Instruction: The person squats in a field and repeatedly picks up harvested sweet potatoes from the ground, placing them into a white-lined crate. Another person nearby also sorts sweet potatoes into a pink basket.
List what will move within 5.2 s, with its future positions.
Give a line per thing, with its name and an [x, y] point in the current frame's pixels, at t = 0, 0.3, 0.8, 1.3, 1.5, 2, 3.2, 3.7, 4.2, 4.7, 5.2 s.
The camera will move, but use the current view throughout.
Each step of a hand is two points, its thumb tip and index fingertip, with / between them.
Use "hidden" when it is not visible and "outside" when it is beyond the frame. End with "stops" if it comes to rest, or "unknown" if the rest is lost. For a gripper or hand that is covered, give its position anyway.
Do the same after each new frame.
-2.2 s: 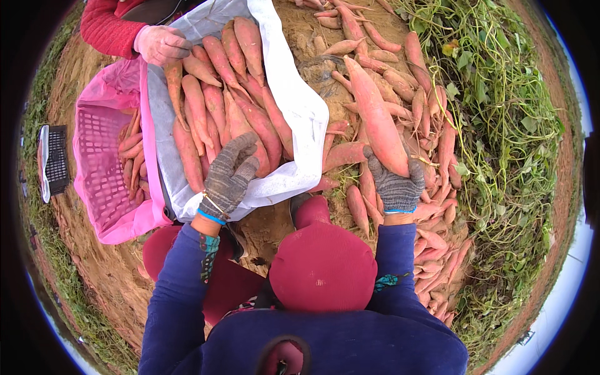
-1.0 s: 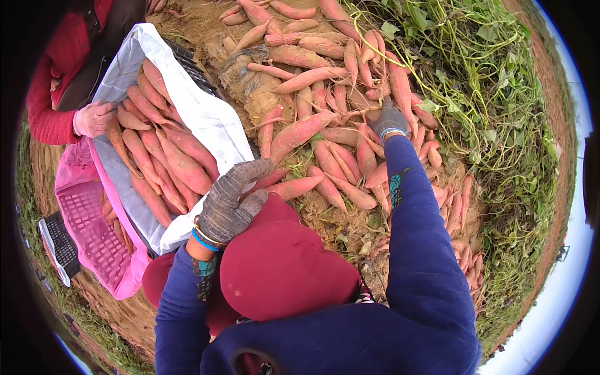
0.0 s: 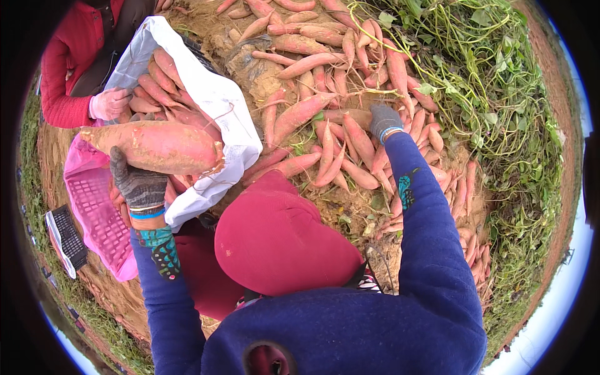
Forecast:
fat sweet potato with stringy roots: [155, 147] [113, 200] [105, 232] [163, 288] [179, 302] [156, 300] [156, 300] [156, 300] hidden hidden hidden
long curved sweet potato: [349, 118] [351, 120] [414, 107] [118, 141] [106, 166] [105, 169] [153, 289] [158, 276] stops
long pointed pale sweet potato: [359, 141] [359, 141] [359, 141] [359, 141] [359, 141] [359, 141] [359, 141] [359, 141] [359, 141] [372, 144] [248, 140]
left hand: [111, 153]/[142, 124] [80, 206]/[96, 184] [91, 246]/[98, 215] [158, 319]/[152, 301] [167, 327]/[165, 313] [116, 295]/[106, 278] [153, 316]/[155, 303] [188, 284]/[190, 277] [96, 247]/[91, 229] [119, 198]/[122, 185] [211, 151]/[210, 105]
right hand: [372, 116]/[373, 110] [369, 134]/[375, 119] [435, 109]/[405, 99] unknown

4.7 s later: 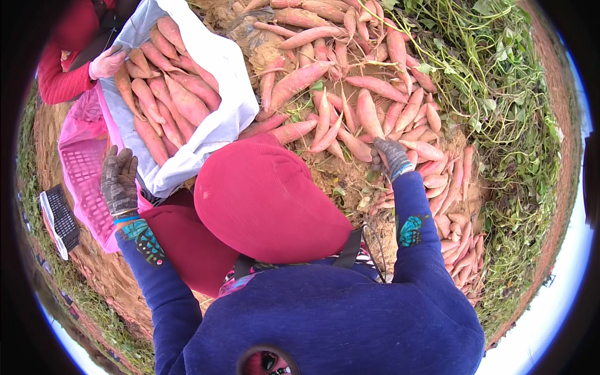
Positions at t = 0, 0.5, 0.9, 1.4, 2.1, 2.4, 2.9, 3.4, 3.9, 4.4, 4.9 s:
long pointed pale sweet potato: [369, 116] [241, 94] [120, 100] [163, 101] [157, 106] stops
large pink sweet potato: [297, 82] [291, 86] [286, 89] [313, 95] [143, 64] [165, 92] [191, 64] [146, 101] [150, 122] [153, 111] [138, 116]
left hand: [111, 159]/[115, 148] [208, 97]/[212, 47] [126, 93]/[129, 96] [182, 119]/[154, 108] [87, 129]/[123, 78] [124, 92]/[137, 83] [192, 61]/[176, 65] [140, 97]/[128, 87] [161, 125]/[138, 123] [160, 113]/[136, 110] [138, 107]/[122, 110]
right hand: [374, 140]/[371, 145] [301, 101]/[283, 81] [299, 79]/[299, 73] [339, 104]/[338, 84] [182, 61]/[171, 28] [182, 75]/[166, 44] [354, 103]/[358, 91] [351, 101]/[354, 88] [345, 105]/[350, 93] [347, 109]/[352, 100] [349, 113]/[354, 103]

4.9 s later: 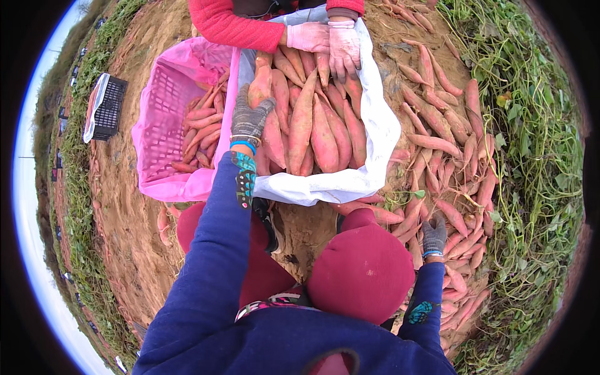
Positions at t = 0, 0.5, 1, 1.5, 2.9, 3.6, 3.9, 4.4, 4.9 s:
large pink sweet potato: [265, 108] [301, 127] [302, 128] stops
left hand: [273, 101]/[251, 87] [306, 112]/[291, 96] [309, 114]/[287, 96] stops
right hand: [425, 222]/[432, 216] [421, 220]/[428, 214] [413, 219]/[419, 213] stops

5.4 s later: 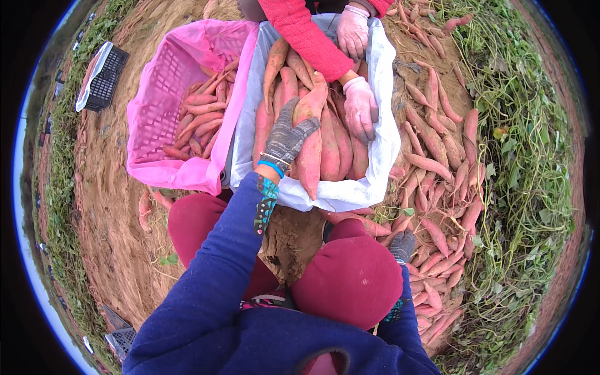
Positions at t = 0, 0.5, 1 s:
large pink sweet potato: [309, 136] [318, 134] [344, 113]
left hand: [315, 121]/[297, 100] [325, 114]/[304, 92] [336, 85]/[325, 72]

